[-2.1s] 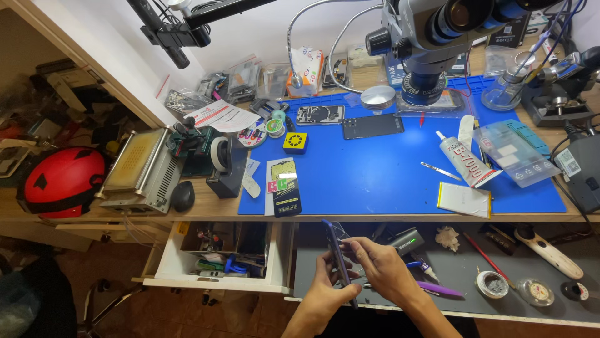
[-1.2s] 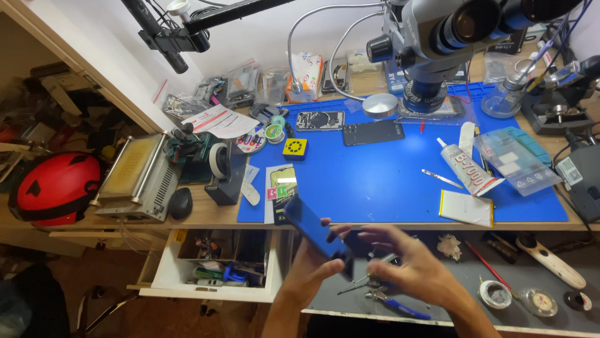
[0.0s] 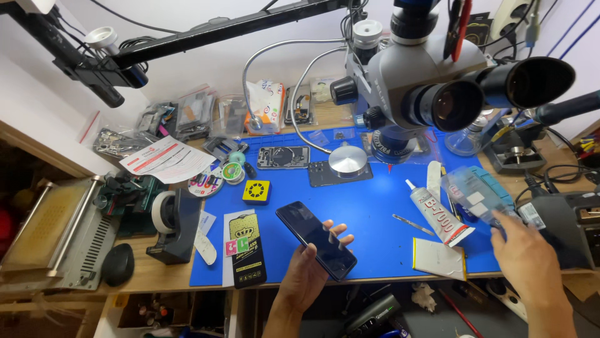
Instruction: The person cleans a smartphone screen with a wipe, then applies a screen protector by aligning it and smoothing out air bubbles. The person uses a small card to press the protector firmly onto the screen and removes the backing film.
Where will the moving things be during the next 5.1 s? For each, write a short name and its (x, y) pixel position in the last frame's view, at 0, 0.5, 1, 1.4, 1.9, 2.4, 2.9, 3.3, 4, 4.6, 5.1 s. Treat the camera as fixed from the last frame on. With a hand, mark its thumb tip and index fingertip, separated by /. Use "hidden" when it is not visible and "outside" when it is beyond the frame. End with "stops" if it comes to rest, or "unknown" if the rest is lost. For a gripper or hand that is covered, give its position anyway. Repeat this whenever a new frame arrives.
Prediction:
black smartphone: (316, 239) (294, 250) (324, 232) (342, 232) (337, 234) (337, 234) (337, 234) (337, 234) (345, 236) (341, 232) (339, 225)
clear plastic sleeve: (478, 195) (342, 235) (335, 247) stops
pink and green wipe sachets: (237, 246) (237, 246) (237, 246) (240, 245) (236, 246) (312, 277) (323, 266) (315, 281) (307, 216) (303, 218) (333, 230)
small white wipe: hidden hidden hidden hidden hidden hidden hidden hidden (391, 238) (374, 226) (352, 231)
left hand: (312, 244)/(331, 224) (293, 271)/(307, 226) (331, 259)/(327, 214) (236, 242)/(234, 224) (242, 246)/(238, 243) (308, 268)/(311, 274) (311, 259)/(319, 253) (323, 281)/(326, 277) (341, 257)/(326, 212) (339, 233)/(328, 211) (347, 231)/(344, 228)
right hand: (494, 233)/(496, 212) (364, 267)/(359, 238) (328, 267)/(330, 209) (360, 256)/(352, 208) (348, 256)/(345, 217) (311, 279)/(313, 281) (331, 266)/(334, 262) (326, 282)/(325, 268) (392, 237)/(391, 247) (375, 226)/(372, 230) (350, 237)/(346, 231)

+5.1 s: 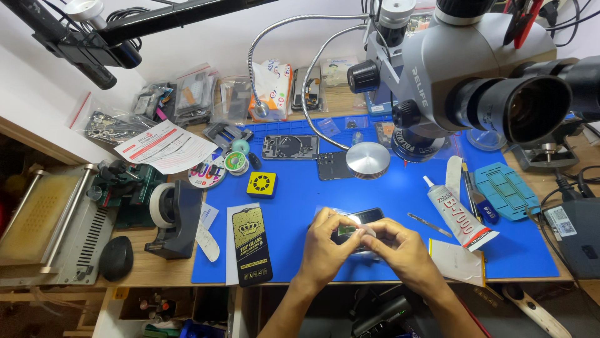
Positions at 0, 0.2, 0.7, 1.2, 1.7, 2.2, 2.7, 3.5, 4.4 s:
pink and green wipe sachets: (345, 229) (325, 217) (300, 225) (300, 226) (301, 224) (301, 225) (309, 227) (287, 220) (285, 207)
small white wipe: (367, 232) (378, 220) (369, 236) (378, 232) (377, 218) (380, 222) (351, 218) (316, 229) (336, 220)
left hand: (361, 231)/(358, 229) (342, 227)/(335, 207) (341, 257)/(325, 220) (340, 255)/(324, 220) (341, 257)/(325, 220) (341, 256)/(325, 221) (340, 256)/(313, 208) (279, 226)/(284, 209) (294, 237)/(293, 211)
right hand: (363, 238)/(359, 231) (383, 225)/(379, 215) (365, 266)/(365, 237) (373, 267)/(378, 231) (365, 246)/(379, 217) (367, 249)/(381, 221) (337, 242)/(348, 212) (312, 259)/(315, 226) (330, 249)/(330, 221)

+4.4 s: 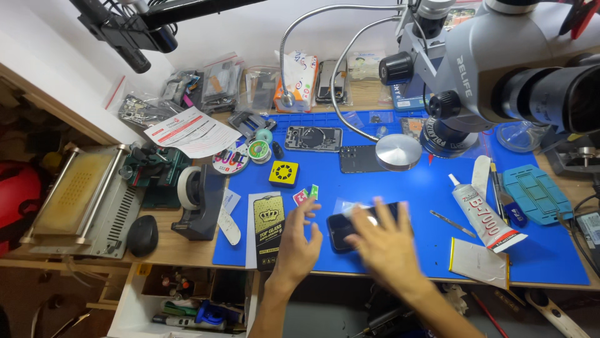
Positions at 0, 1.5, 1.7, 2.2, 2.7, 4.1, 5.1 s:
small white wipe: (357, 211) (356, 236) (376, 231) (332, 232) (332, 235) (343, 222) (371, 213)
left hand: (315, 224)/(316, 199) (343, 252)/(327, 203) (339, 252)/(326, 205) (314, 234)/(322, 203) (312, 232)/(321, 201) (325, 240)/(324, 210) (297, 226)/(298, 224)
right hand: (350, 239)/(351, 212) (349, 270)/(355, 236) (364, 263)/(373, 231) (325, 263)/(332, 231) (326, 265)/(332, 232) (333, 261)/(340, 224) (359, 246)/(371, 212)

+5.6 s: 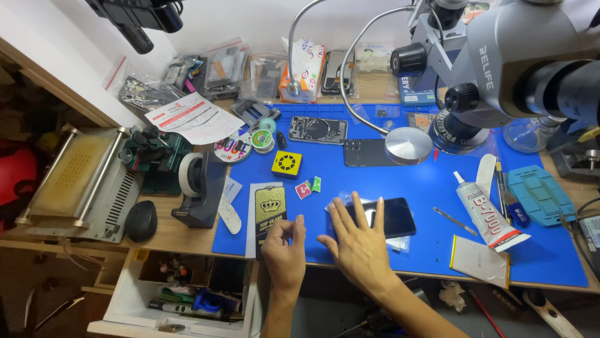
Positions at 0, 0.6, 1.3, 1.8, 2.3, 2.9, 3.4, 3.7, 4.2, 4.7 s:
small white wipe: (333, 206) (386, 201) (392, 213) (396, 210) (403, 196) (415, 205) (410, 218) (421, 218) (349, 232) (370, 206)
left hand: (299, 219)/(301, 232) (367, 245)/(349, 194) (364, 246)/(356, 187) (367, 251)/(360, 188) (367, 255)/(358, 196) (367, 248)/(357, 194) (367, 252)/(355, 194) (328, 232)/(326, 203) (322, 222)/(336, 199) (334, 227)/(336, 198)
right hand: (318, 238)/(331, 203) (376, 232)/(384, 202) (380, 245)/(390, 211) (383, 242)/(396, 211) (384, 226)/(401, 195) (402, 232)/(414, 207) (391, 250)/(403, 220) (406, 249)/(420, 218) (338, 271)/(348, 234) (358, 235)/(369, 205)

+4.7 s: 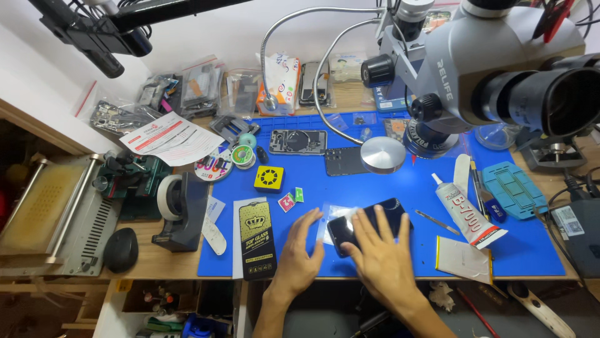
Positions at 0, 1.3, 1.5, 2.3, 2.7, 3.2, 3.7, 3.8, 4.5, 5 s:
small white wipe: (353, 216) (339, 218) (373, 207) (373, 232) (365, 239) (381, 224) (372, 226) (368, 229) (334, 233) (330, 225)
left hand: (320, 240)/(319, 210) (330, 204)/(339, 198) (309, 215)/(317, 203) (339, 240)/(340, 225) (359, 235)/(361, 237) (333, 214)/(335, 211) (279, 203)/(277, 195) (283, 204)/(282, 194) stops
right hand: (344, 246)/(353, 215) (334, 252)/(340, 221) (367, 236)/(372, 206) (381, 234)/(376, 221) (382, 248)/(380, 235) (391, 235)/(384, 224) (366, 260)/(368, 227) (361, 261)/(364, 230) (329, 268)/(333, 235) (324, 258)/(327, 227)

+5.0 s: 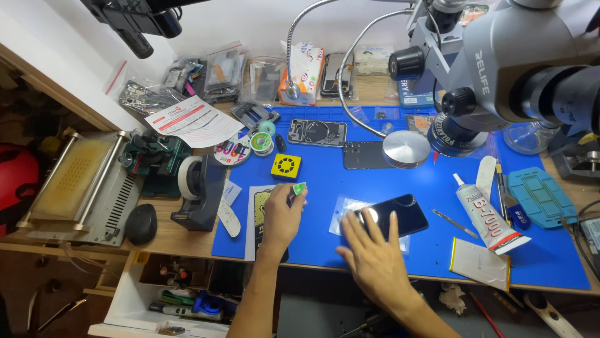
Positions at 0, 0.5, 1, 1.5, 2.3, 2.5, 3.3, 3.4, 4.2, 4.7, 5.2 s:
black smartphone: (386, 221) (386, 221) (386, 221) (386, 221) (386, 222) (384, 221) (371, 217) (373, 216) (385, 218) (389, 220) (382, 223)
clear plastic sleeve: (352, 208) (352, 208) (352, 208) (352, 208) (352, 208) (352, 208) (352, 208) (352, 208) (352, 208) (380, 243) (385, 247)
pink and green wipe sachets: (297, 191) (296, 196) (320, 201) (314, 209) (362, 213) (361, 211) (343, 207) (345, 205) (361, 207) (366, 209) (354, 218)
small white wipe: (345, 217) (344, 215) (358, 212) (367, 212) (405, 203) (404, 203) (404, 222) (404, 223) (409, 242) (410, 233) (410, 233)
left hand: (304, 191)/(302, 186) (296, 195)/(306, 189) (321, 203)/(326, 191) (316, 211)/(319, 198) (378, 257)/(367, 201) (372, 250)/(366, 213) (348, 236)/(357, 199) (350, 235)/(353, 207) (356, 235)/(357, 214) (360, 239)/(360, 216) (360, 249)/(351, 228)
right hand: (337, 249)/(342, 219) (335, 248)/(342, 215) (349, 245)/(357, 212) (362, 244)/(367, 212) (404, 228)/(406, 202) (404, 229)/(406, 202) (397, 256)/(403, 221) (396, 263)/(405, 224) (405, 258)/(412, 231) (416, 253)/(405, 247) (409, 260)/(410, 247)

